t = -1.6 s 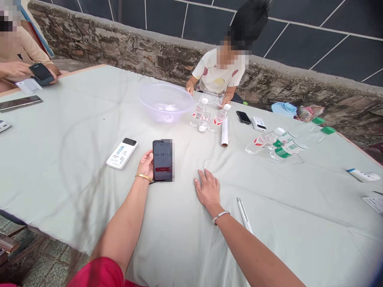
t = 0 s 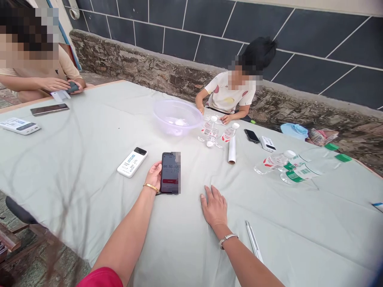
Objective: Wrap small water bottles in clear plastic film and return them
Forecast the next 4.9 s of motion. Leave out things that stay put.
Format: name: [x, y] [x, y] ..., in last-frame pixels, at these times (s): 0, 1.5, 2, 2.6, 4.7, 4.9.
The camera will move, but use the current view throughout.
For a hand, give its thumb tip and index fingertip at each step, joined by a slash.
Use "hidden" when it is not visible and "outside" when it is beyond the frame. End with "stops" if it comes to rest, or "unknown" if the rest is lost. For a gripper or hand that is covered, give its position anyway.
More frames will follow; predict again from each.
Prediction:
black smartphone with wrist strap: [170, 173] [170, 174] [170, 173] [169, 173] [160, 171] [159, 171]
left hand: [163, 162]/[160, 162] [162, 163]/[160, 163] [162, 163]/[160, 162] [162, 163]/[160, 163] [167, 154]/[160, 155] [164, 158]/[155, 155]

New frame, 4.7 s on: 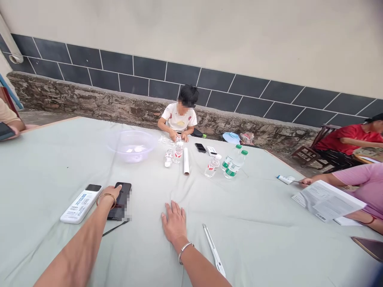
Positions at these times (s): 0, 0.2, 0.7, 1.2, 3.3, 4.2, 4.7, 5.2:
left hand: [124, 181]/[118, 182] [122, 184]/[113, 185] [117, 223]/[114, 210] [88, 280]/[81, 254] unknown
right hand: [164, 212]/[166, 203] [163, 212]/[165, 203] [162, 212]/[165, 202] [165, 209]/[168, 200] [165, 230]/[166, 217] stops

